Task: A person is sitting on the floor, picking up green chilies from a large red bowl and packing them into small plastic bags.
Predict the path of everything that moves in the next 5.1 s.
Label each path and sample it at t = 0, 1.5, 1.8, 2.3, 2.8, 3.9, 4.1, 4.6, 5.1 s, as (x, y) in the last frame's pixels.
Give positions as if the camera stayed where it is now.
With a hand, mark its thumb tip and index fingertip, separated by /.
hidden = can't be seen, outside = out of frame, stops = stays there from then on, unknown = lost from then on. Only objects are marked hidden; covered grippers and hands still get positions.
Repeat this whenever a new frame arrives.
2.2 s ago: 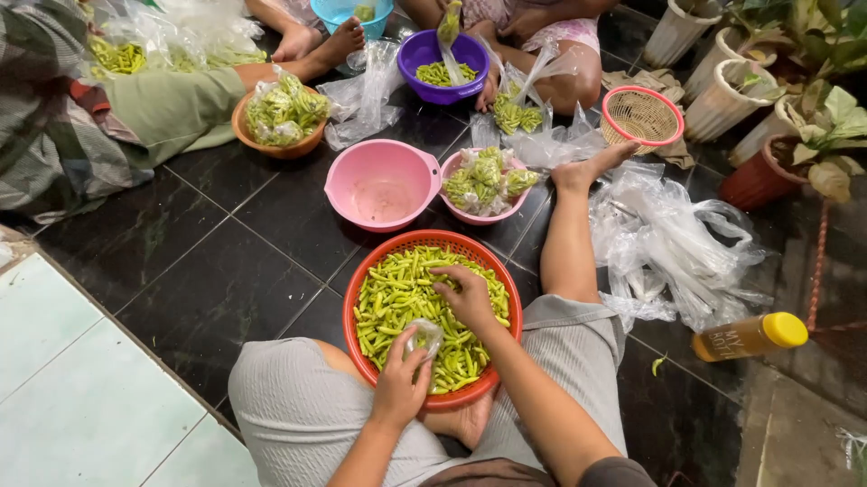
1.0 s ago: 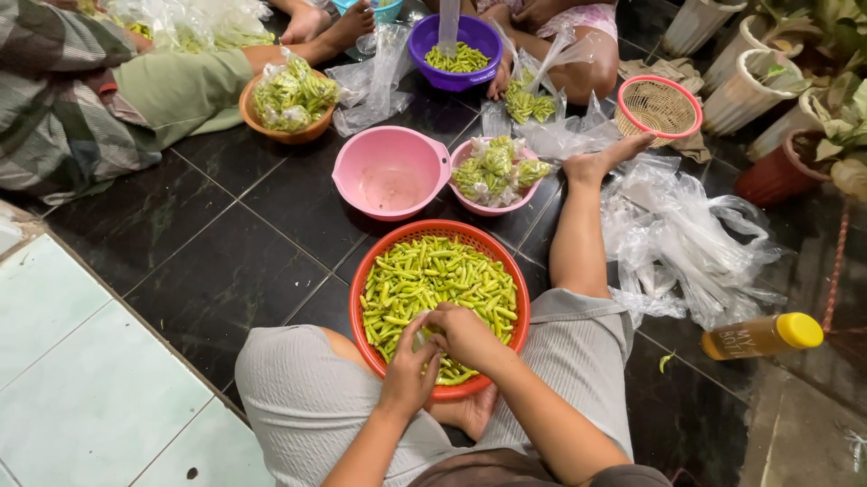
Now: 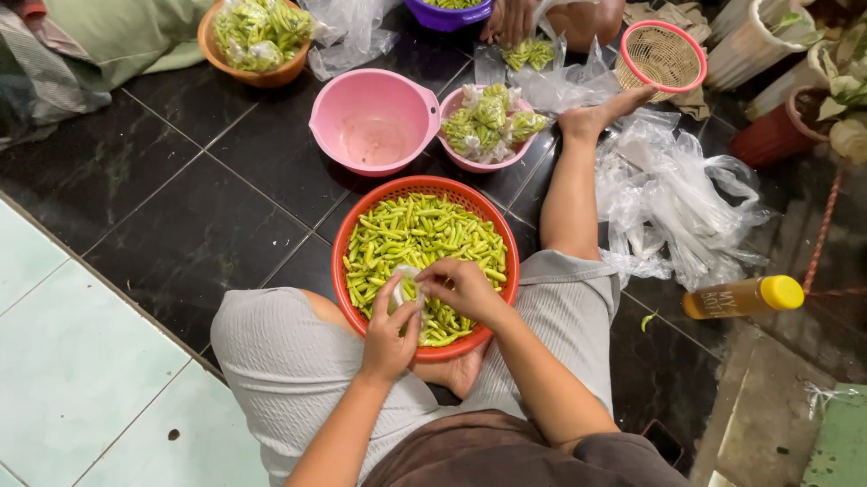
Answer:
small clear plastic bag: (405, 288) (408, 289) (401, 292) (408, 290) (405, 289) (408, 290) (416, 291) (423, 289) (416, 297)
small bunch of green chilies: hidden (447, 257) (419, 285) (416, 297) hidden hidden hidden hidden hidden
left hand: (418, 310)/(423, 310) (419, 314)/(419, 310) (421, 314)/(423, 310) (422, 317)/(424, 315) (420, 315)/(421, 311) (415, 302)/(414, 304) (423, 307)/(423, 309) (442, 313)/(440, 312) (436, 320)/(434, 314)
right hand: (425, 290)/(421, 279) (437, 270)/(437, 246) (418, 300)/(408, 279) (426, 300)/(418, 293) (418, 285)/(414, 275) (430, 281)/(423, 271) (451, 270)/(447, 256) (443, 293)/(435, 286) (438, 303)/(423, 289)

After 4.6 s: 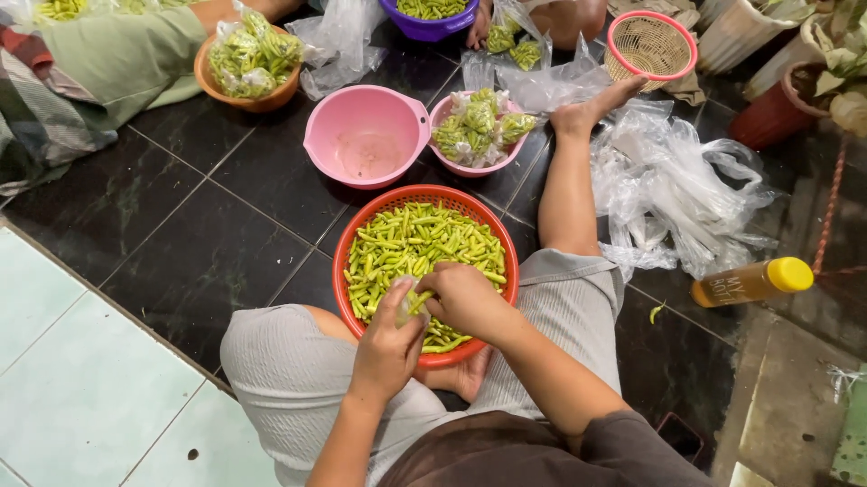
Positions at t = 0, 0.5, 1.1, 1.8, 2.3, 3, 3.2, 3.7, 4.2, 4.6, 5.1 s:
small clear plastic bag: (408, 298) (401, 306) (399, 321) (446, 375) (459, 322) (423, 322) (341, 301) (420, 336) (419, 331) (424, 345) (424, 340)
left hand: (428, 319)/(426, 319) (422, 327)/(420, 321) (427, 361)/(413, 294) (449, 389)/(454, 408) (435, 372)/(440, 357) (386, 316)/(419, 314) (364, 317)/(378, 330) (409, 334)/(410, 314) (418, 352)/(426, 340) (417, 345)/(411, 334) (408, 341)/(414, 313)
right hand: (431, 300)/(423, 294) (424, 311)/(408, 298) (407, 338)/(421, 337) (507, 266)/(504, 264) (429, 374)/(422, 320) (409, 374)/(420, 372) (426, 351)/(424, 345) (425, 321)/(418, 314) (429, 319)/(416, 323) (412, 330)/(410, 327) (416, 329)/(409, 318)

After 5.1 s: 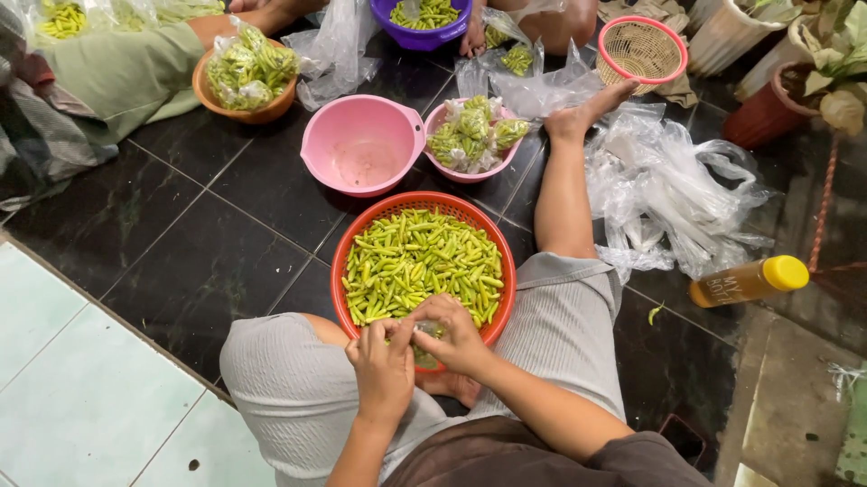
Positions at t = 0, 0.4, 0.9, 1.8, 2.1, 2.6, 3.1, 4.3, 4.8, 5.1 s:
small clear plastic bag: (424, 346) (412, 337) (410, 346) (417, 385) (410, 334) (361, 180) stops
bunch of empty clear plastic bags: (672, 193) (672, 193) (672, 193) (672, 193) (672, 193) (672, 193) (672, 193) (672, 193) (657, 241) (661, 289)
left hand: (409, 347)/(414, 319) (399, 335)/(396, 314) (410, 335)/(401, 321) (395, 344)/(394, 347) (354, 324)/(349, 316) (323, 320)/(323, 324) (337, 292)/(335, 294) (304, 222)/(304, 221) (290, 246)/(296, 247) (295, 249)/(299, 244)
right hand: (416, 335)/(409, 325) (408, 330)/(405, 324) (412, 330)/(410, 313) (395, 357)/(395, 363) (394, 306)/(402, 313) (402, 204)/(403, 186) (601, 250)/(627, 227) (652, 168)/(698, 149) (592, 236)/(605, 213) (613, 310)/(607, 274)

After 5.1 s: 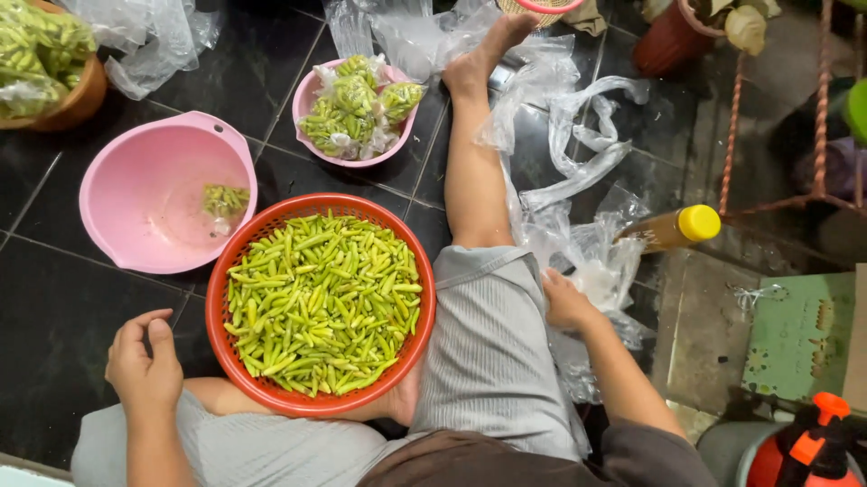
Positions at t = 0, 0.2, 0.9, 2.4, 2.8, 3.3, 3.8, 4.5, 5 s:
small clear plastic bag: hidden hidden (378, 382) (330, 366) (305, 385) (301, 381) (314, 371) (329, 382) (339, 388)
bunch of empty clear plastic bags: (589, 277) (584, 289) (593, 339) stops
left hand: (160, 326)/(167, 317) (171, 346)/(178, 336) (355, 411)/(380, 379) (333, 432)/(323, 423) (351, 423)/(346, 412) (337, 418)/(325, 422) (342, 410)/(326, 388) (321, 399)/(318, 377) (358, 410)/(347, 388)
right hand: (545, 309)/(537, 271) (556, 280)/(571, 254) (406, 465)/(398, 451) (344, 416)/(343, 405) (355, 380)/(355, 366) (350, 398)/(349, 388) (354, 388)/(347, 374) (352, 411)/(343, 386) (357, 388)/(358, 379)

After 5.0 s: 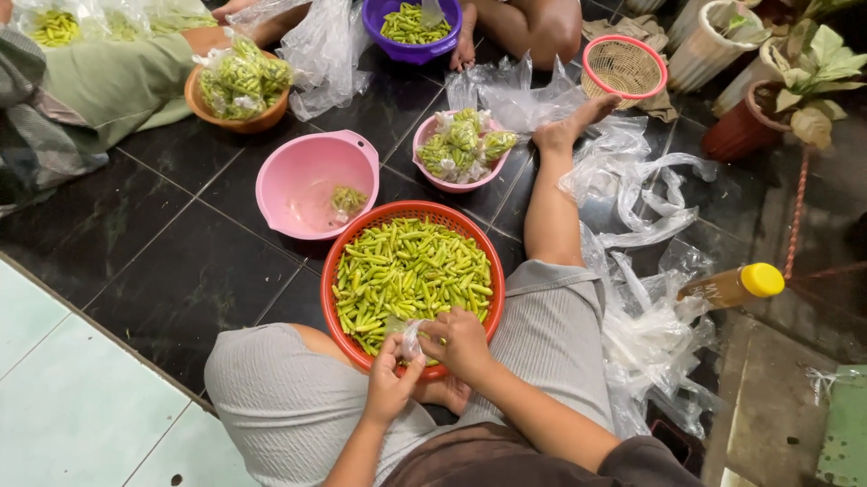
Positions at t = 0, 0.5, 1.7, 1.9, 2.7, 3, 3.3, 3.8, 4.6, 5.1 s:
small clear plastic bag: (408, 338) (411, 324) (411, 337) (378, 307) (403, 313) (395, 317) (398, 309) (397, 309) (385, 304) (389, 305)
small bunch of green chilies: hidden hidden hidden hidden (468, 265) (411, 300) (406, 312) hidden hidden hidden
left hand: (420, 360)/(414, 340) (346, 333)/(322, 330) (401, 370)/(412, 355) (384, 331)/(384, 326) (409, 330)/(407, 331) (410, 330)/(407, 328) (413, 332)/(409, 332) (408, 330)/(405, 331) (396, 324)/(394, 324) (399, 325)/(396, 325)
right hand: (423, 341)/(424, 333) (438, 340)/(436, 317) (439, 322)/(428, 308) (459, 283)/(463, 252) (465, 270)/(462, 253) (416, 306)/(410, 285) (416, 322)/(404, 307) (412, 301)/(407, 290) (431, 297)/(428, 277) (442, 286)/(440, 269)

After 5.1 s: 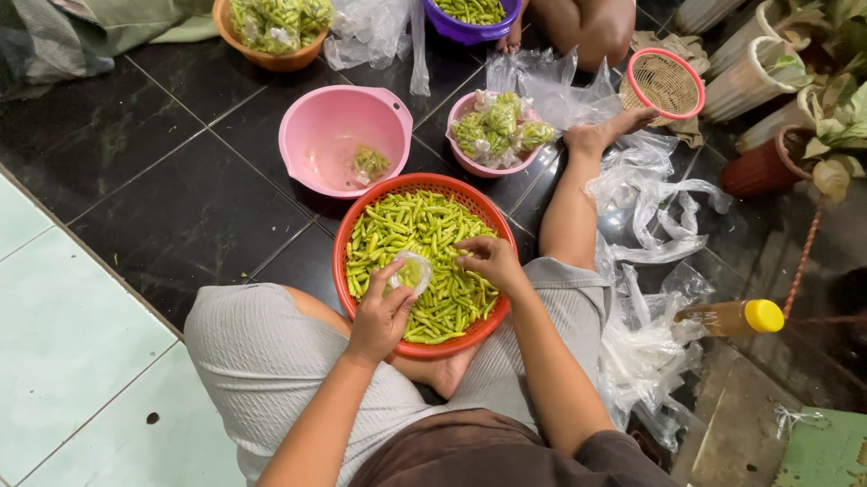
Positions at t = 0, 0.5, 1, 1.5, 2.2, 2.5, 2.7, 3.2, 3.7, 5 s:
small bunch of green chilies: (463, 253) (422, 277) hidden hidden hidden hidden hidden hidden hidden hidden
right hand: (457, 265)/(458, 247) (423, 296)/(421, 272) (459, 269)/(463, 250) (455, 289)/(454, 261) (470, 281)/(468, 264) (469, 265)/(476, 242) (424, 278)/(422, 263) (414, 276)/(420, 270) (425, 302)/(427, 254) (462, 267)/(463, 252)

